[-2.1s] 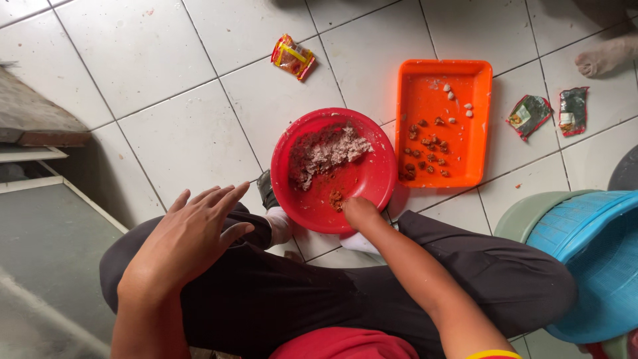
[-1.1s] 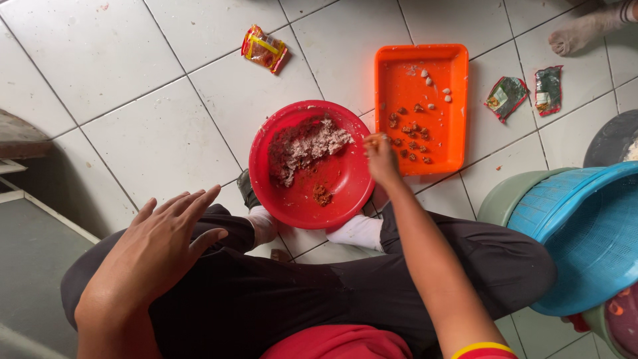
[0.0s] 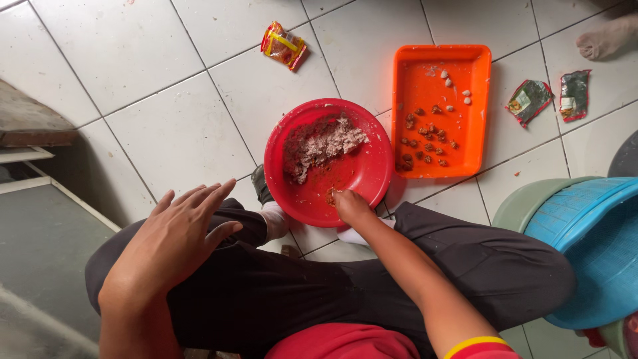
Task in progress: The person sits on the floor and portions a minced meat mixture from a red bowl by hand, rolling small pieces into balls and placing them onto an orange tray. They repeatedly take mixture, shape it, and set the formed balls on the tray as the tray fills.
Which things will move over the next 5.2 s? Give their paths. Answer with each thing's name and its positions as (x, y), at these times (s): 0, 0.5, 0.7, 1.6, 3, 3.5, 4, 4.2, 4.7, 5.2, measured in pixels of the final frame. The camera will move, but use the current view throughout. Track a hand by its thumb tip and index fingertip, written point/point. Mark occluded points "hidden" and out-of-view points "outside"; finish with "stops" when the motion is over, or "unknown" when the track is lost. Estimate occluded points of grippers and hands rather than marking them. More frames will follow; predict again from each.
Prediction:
small seasoned meat ball: hidden (336, 195) (336, 196) (370, 152) hidden hidden hidden hidden hidden hidden
right hand: (336, 198)/(334, 199) (340, 206)/(342, 208) (340, 205)/(340, 203) (369, 144)/(366, 169) (346, 177)/(346, 176) (343, 209)/(340, 205) (341, 208)/(343, 209) (342, 198)/(347, 203) (409, 151)/(409, 155) (484, 135)/(489, 130)

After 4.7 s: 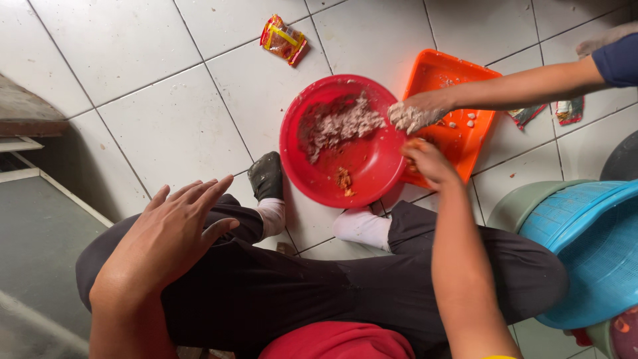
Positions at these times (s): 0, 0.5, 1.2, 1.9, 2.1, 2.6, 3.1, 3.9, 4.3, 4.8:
left hand: (234, 224)/(229, 172) (233, 224)/(229, 172) (237, 225)/(231, 176) (250, 223)/(237, 173) (258, 229)/(243, 174) (264, 231)/(248, 172) (261, 232)/(247, 176) (243, 220)/(236, 165) (237, 218)/(232, 169) (236, 223)/(228, 174)
right hand: (405, 150)/(405, 154) (479, 135)/(485, 131) (388, 147)/(389, 141) (470, 62)/(474, 61) (466, 55)/(470, 60) (459, 74)/(459, 72) (468, 71)/(466, 65) (482, 134)/(469, 139) (466, 145)/(456, 150) (470, 135)/(480, 126)

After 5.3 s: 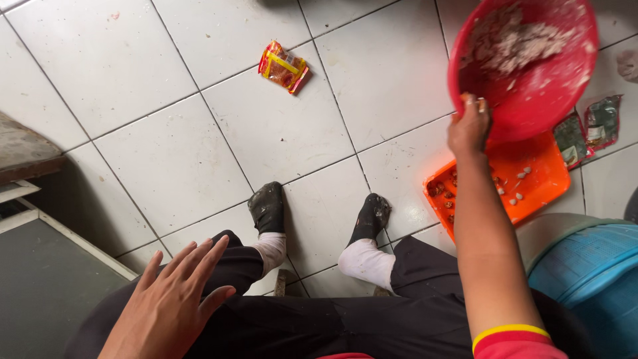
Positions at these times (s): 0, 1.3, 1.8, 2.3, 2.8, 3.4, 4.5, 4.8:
red plastic bowl: (522, 66) (344, 158) stops
small seasoned meat ball: hidden hidden (341, 188) (343, 187) (345, 191) (345, 192) (416, 164) hidden
left hand: (231, 291)/(223, 235) (223, 301)/(216, 241) (221, 299)/(216, 241) (219, 297)/(216, 240) (221, 275)/(216, 225) (223, 266)/(216, 220) (294, 260)/(294, 230) (214, 277)/(200, 245)
right hand: (452, 118)/(464, 96) (346, 184)/(347, 186) (348, 201)/(345, 193) (349, 198)/(350, 200) (352, 205)/(352, 200) (351, 203)/(354, 203) (415, 158)/(412, 157) (491, 172)/(483, 173)

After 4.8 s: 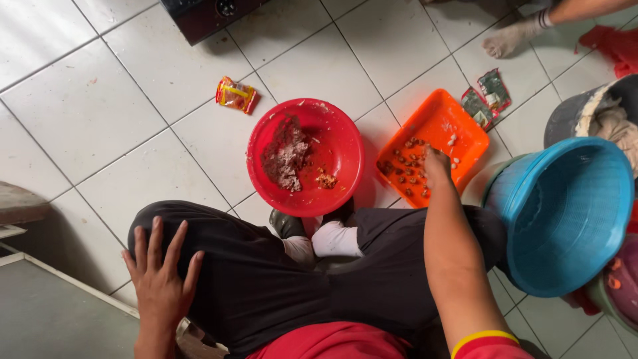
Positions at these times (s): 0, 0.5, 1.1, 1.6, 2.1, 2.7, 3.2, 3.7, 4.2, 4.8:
small seasoned meat ball: hidden hidden hidden hidden hidden hidden hidden (318, 193) (320, 192) (332, 169)
left hand: (202, 253)/(185, 222) (199, 241)/(178, 217) (191, 242)/(175, 222) (194, 239)/(180, 220) (195, 239)/(180, 220) (183, 225)/(171, 208) stops
right hand: (428, 145)/(423, 149) (324, 188)/(325, 181) (327, 185)/(329, 187) (319, 192)/(326, 195) (326, 183)/(331, 187) (413, 156)/(420, 146) (330, 178)/(332, 179) (323, 195)/(323, 193) (328, 192)/(328, 194) (330, 165)/(329, 174)

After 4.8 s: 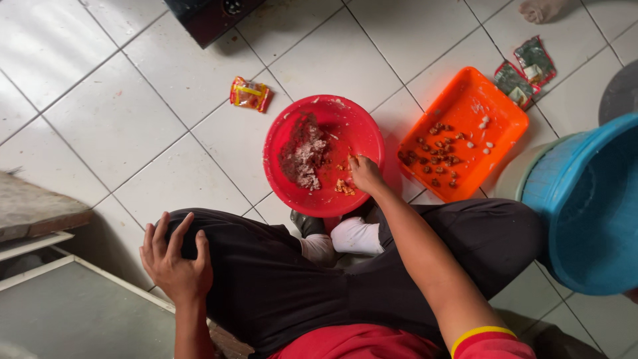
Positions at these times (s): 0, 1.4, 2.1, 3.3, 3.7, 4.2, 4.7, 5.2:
small seasoned meat ball: (352, 163) (341, 186) (342, 186) (342, 187) (350, 165) (396, 146) hidden hidden
right hand: (349, 159)/(349, 168) (347, 188)/(348, 190) (345, 191)/(347, 192) (350, 205)/(345, 206) (349, 159)/(348, 173) (400, 127)/(394, 139) (366, 167)/(366, 163) (347, 192)/(349, 194)

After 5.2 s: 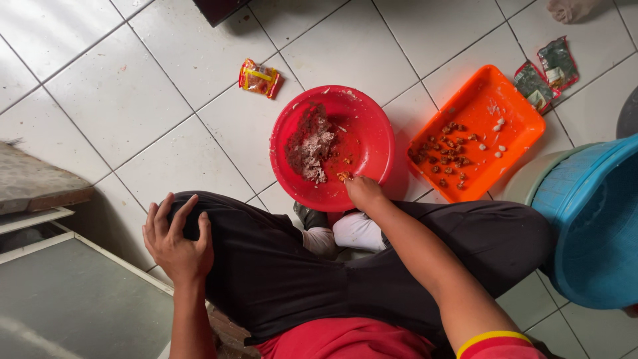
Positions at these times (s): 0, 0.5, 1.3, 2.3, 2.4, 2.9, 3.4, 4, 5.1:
small seasoned meat ball: hidden hidden hidden (348, 179) (351, 180) (370, 142) (371, 154) (367, 156) hidden
right hand: (350, 186)/(351, 188) (348, 178)/(359, 181) (454, 130)/(441, 132) (353, 189)/(353, 188) (351, 193)/(356, 190) (365, 150)/(369, 145) (372, 160)/(374, 157) (366, 169)/(367, 169) (401, 129)/(390, 138)

